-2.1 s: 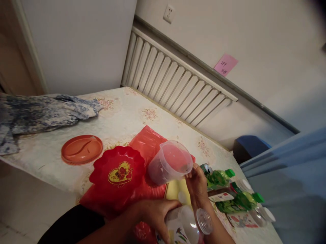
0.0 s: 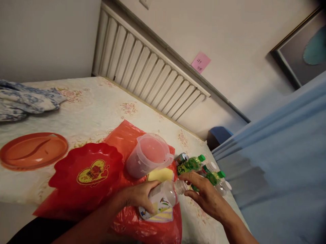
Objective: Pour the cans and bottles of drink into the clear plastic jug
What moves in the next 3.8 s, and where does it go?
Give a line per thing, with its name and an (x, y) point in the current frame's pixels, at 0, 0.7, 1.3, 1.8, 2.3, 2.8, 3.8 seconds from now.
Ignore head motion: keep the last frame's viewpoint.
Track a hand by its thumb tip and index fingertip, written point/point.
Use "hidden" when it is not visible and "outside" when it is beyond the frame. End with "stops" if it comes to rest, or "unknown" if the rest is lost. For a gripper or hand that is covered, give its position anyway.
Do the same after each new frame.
clear bottle with white and yellow label: (162, 199) (163, 197) (175, 193) (214, 212) (243, 217) (240, 204) (248, 208)
white bottle cap: (184, 186) (183, 184) (189, 183) (220, 199) (255, 212) (249, 200) (258, 202)
left hand: (153, 218)/(165, 191) (154, 216)/(165, 191) (162, 213)/(172, 186) (193, 228)/(193, 195) (162, 186)/(159, 180) (158, 186)/(156, 179) (168, 188)/(167, 176)
right hand: (184, 191)/(178, 181) (182, 190)/(177, 179) (178, 202)/(178, 179) (198, 221)/(196, 201) (233, 218)/(233, 208) (231, 204)/(233, 198) (217, 207)/(214, 195)

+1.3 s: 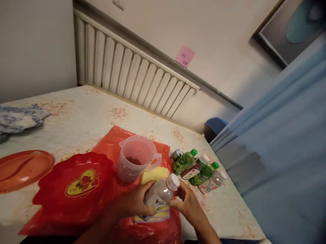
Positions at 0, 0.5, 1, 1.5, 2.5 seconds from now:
clear bottle with white and yellow label: (159, 194) (200, 206) (237, 205) (235, 193) (241, 195)
white bottle cap: (174, 181) (207, 192) (248, 198) (243, 187) (250, 188)
left hand: (152, 215)/(163, 185) (185, 224)/(185, 191) (156, 187)/(154, 181) (152, 187)/(151, 180) (161, 188)/(160, 175)
right hand: (167, 201)/(168, 178) (190, 217)/(188, 197) (229, 207)/(229, 197) (228, 193)/(230, 187) (210, 199)/(207, 188)

